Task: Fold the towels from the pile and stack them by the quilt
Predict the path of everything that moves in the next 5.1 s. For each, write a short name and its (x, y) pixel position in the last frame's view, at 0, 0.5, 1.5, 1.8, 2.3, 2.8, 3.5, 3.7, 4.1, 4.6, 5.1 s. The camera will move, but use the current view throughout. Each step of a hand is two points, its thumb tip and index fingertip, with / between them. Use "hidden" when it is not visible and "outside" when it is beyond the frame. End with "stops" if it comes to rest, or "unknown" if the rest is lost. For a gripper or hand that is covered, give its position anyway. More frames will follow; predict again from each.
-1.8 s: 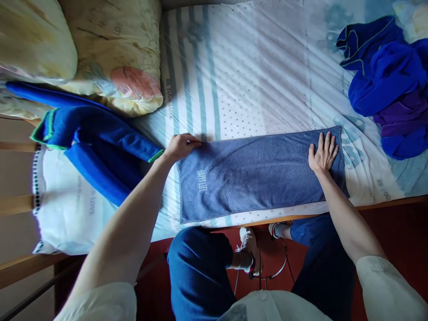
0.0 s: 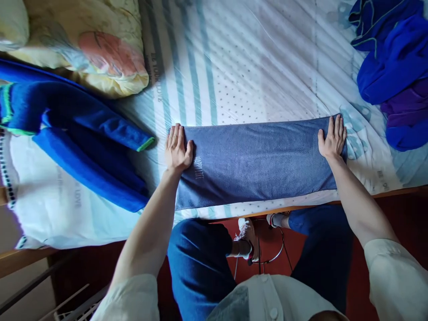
grey-blue towel: (257, 163) (250, 165) (261, 162) (261, 162) (261, 162) (261, 162) (261, 162) (261, 162) (262, 160) (263, 161) (272, 167)
left hand: (194, 139)/(184, 125) (199, 177)/(188, 159) (186, 207)/(190, 194) (204, 220)/(205, 203) (230, 216)/(237, 196) (236, 206)/(239, 200) (267, 142)/(268, 129) (268, 134)/(268, 122) (269, 125)/(267, 114) (270, 120)/(268, 113) (267, 111)/(269, 103)
right hand: (321, 132)/(330, 116) (333, 148)/(334, 132) (351, 194)/(346, 179) (342, 200)/(340, 187) (270, 216)/(272, 211) (267, 197)/(269, 200) (270, 193)/(266, 192) (270, 193)/(266, 192) (269, 195)/(266, 192) (269, 194)/(264, 192) (275, 206)/(272, 205)

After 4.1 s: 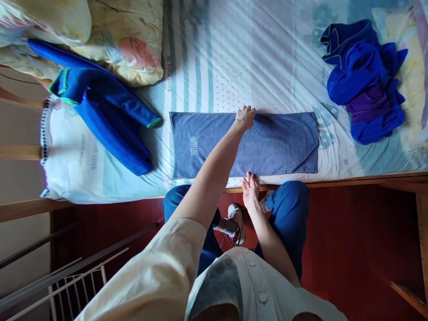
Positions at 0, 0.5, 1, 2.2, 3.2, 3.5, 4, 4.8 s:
grey-blue towel: (246, 144) (247, 144) (250, 145) hidden hidden outside (200, 149) (238, 145)
left hand: (254, 117)/(254, 109) (255, 112)/(255, 107) (249, 101)/(252, 96) unknown

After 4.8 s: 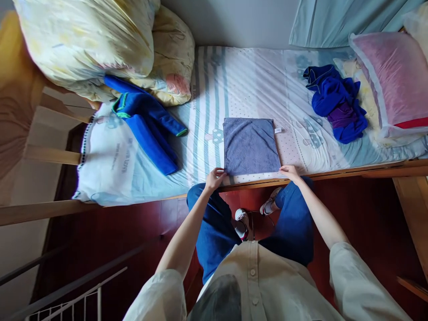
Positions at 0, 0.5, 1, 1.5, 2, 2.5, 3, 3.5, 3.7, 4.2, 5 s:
grey-blue towel: (251, 146) (252, 154) (251, 156) (251, 157) (251, 156) (251, 154) stops
left hand: (227, 173)/(225, 170) (224, 183)/(222, 181) (231, 160)/(226, 163) (226, 131)/(224, 133) (225, 125)/(223, 125) (236, 132)/(233, 125) (244, 141)/(240, 130) (247, 158)/(244, 147) (237, 168)/(234, 158) (234, 159)/(231, 148) (232, 162)/(229, 151)
right hand: (276, 171)/(279, 170) (278, 178)/(285, 176) (274, 165)/(275, 163) (270, 133)/(272, 132) (270, 126)/(271, 126) (261, 130)/(262, 122) (255, 142)/(256, 130) (255, 156)/(255, 144) (265, 163)/(264, 151) (266, 157)/(265, 146) (271, 152)/(271, 141)

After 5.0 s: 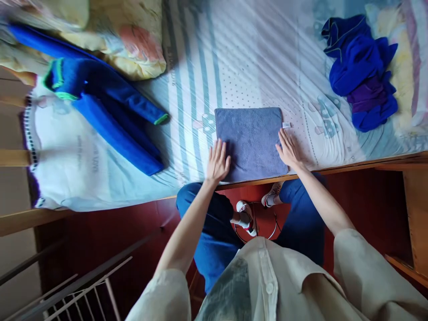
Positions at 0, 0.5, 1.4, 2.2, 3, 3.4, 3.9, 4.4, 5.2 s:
left hand: (230, 156)/(225, 142) (223, 180)/(224, 169) (222, 173)/(221, 172) (221, 168)/(220, 166) (218, 167)/(220, 167) (219, 169)/(220, 169) (220, 169)/(221, 169) (219, 171)/(220, 172) (220, 167)/(219, 170)
right hand: (276, 144)/(276, 130) (286, 172)/(283, 165) (285, 167)/(285, 167) (282, 164)/(282, 161) (279, 163)/(281, 165) (281, 165)/(283, 169) (280, 164)/(281, 169) (281, 164)/(280, 168) (278, 164)/(277, 164)

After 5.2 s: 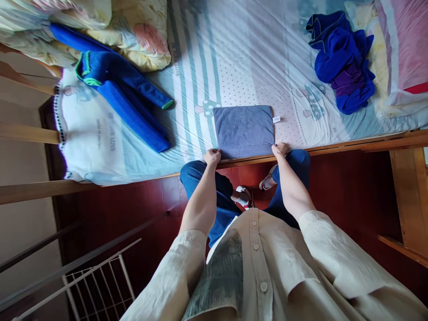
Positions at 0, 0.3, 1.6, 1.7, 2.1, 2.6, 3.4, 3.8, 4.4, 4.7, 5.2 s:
left hand: (220, 150)/(218, 153) (220, 150)/(219, 152) (218, 150)/(219, 149) (222, 151)/(224, 150) (224, 159)/(228, 150) (219, 155)/(224, 147) (217, 145)/(217, 149) (217, 146)/(216, 149) (217, 147)/(217, 148) stops

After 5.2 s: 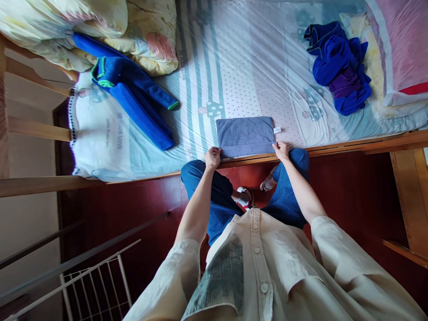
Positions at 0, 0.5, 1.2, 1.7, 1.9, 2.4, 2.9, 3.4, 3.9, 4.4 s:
left hand: (220, 149)/(220, 150) (220, 149)/(220, 149) (228, 155)/(228, 146) (222, 154)/(228, 145) (222, 155)/(229, 146) (220, 157)/(225, 148) (219, 147)/(219, 146) (222, 149)/(219, 149) (220, 150)/(219, 151) (218, 149)/(218, 151)
right hand: (272, 144)/(275, 148) (272, 144)/(273, 146) (266, 149)/(264, 144) (272, 151)/(265, 142) (273, 150)/(264, 143) (272, 148)/(268, 144) (270, 139)/(273, 143) (270, 140)/(275, 145) (270, 141)/(278, 148) (271, 141)/(278, 148)

